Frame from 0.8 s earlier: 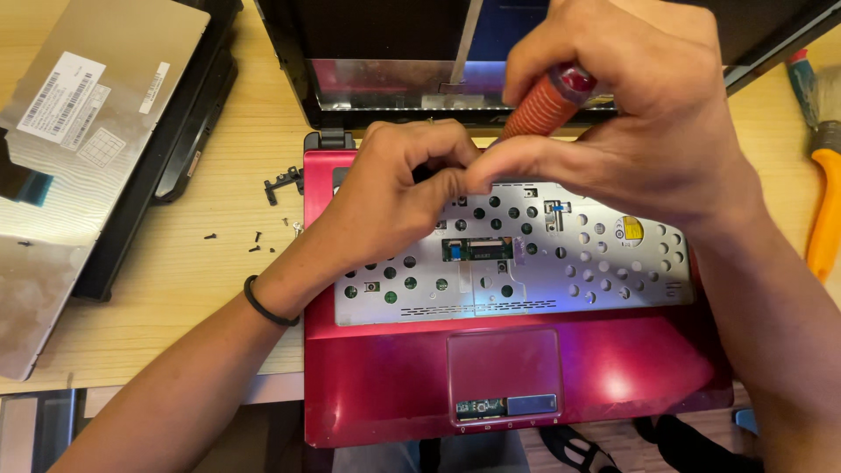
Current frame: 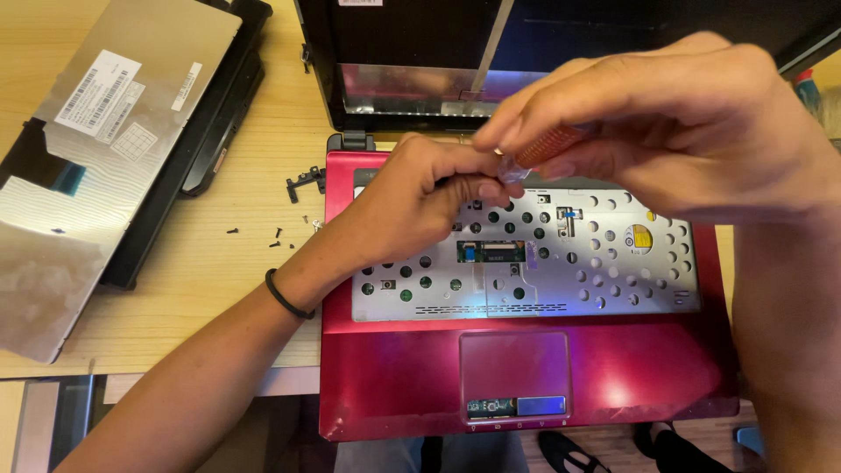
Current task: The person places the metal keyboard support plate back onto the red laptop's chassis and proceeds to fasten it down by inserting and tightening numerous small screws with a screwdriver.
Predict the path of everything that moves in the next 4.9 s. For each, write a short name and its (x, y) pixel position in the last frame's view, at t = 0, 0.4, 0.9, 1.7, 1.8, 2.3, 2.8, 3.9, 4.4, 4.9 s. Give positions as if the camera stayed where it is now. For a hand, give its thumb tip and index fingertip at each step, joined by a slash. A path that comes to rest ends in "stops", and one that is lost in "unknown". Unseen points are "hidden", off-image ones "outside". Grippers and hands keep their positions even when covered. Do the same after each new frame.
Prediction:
orange-handled screwdriver: (539, 148) (532, 117) (534, 119) (540, 128) (554, 121) (548, 124) (539, 133) (557, 126) (556, 126) (561, 117)
left hand: (484, 184)/(516, 190) (493, 178)/(491, 197) (496, 178)/(497, 188) (498, 189)/(522, 179) (510, 189)/(499, 190) (514, 203)/(513, 187) (515, 191)/(501, 183) (268, 250)/(256, 247) (236, 214)/(266, 235) (236, 148)/(218, 165)
right hand: (548, 161)/(523, 147) (508, 163)/(495, 57) (512, 197)/(505, 68) (506, 178)/(530, 107) (485, 145)/(564, 80) (506, 177)/(521, 113) (503, 190)/(525, 108) (521, 169)/(554, 106) (507, 175)/(538, 111) (514, 168)/(544, 104)

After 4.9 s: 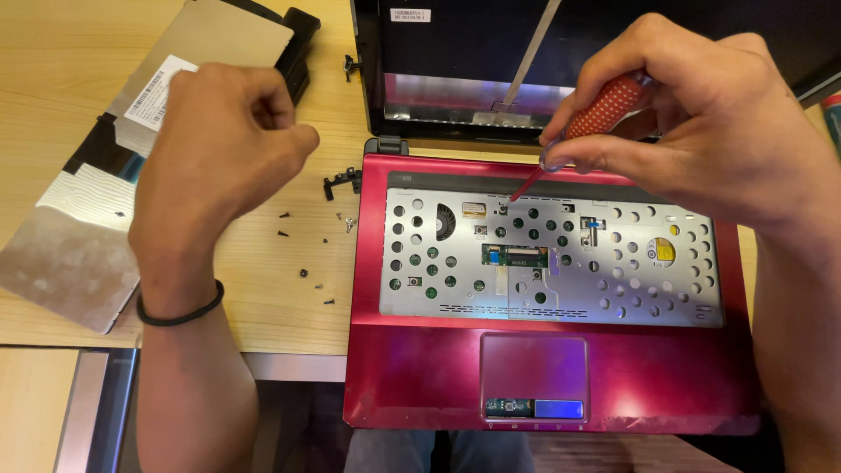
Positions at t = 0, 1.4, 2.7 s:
orange-handled screwdriver: (591, 124) (634, 58) (694, 100)
small black screw: hidden (485, 149) (604, 198)
left hand: (288, 142)/(272, 156) (479, 154)/(503, 119) (578, 204)/(613, 150)
right hand: (544, 170)/(576, 111) (602, 62)/(616, 50) (651, 130)/(664, 121)

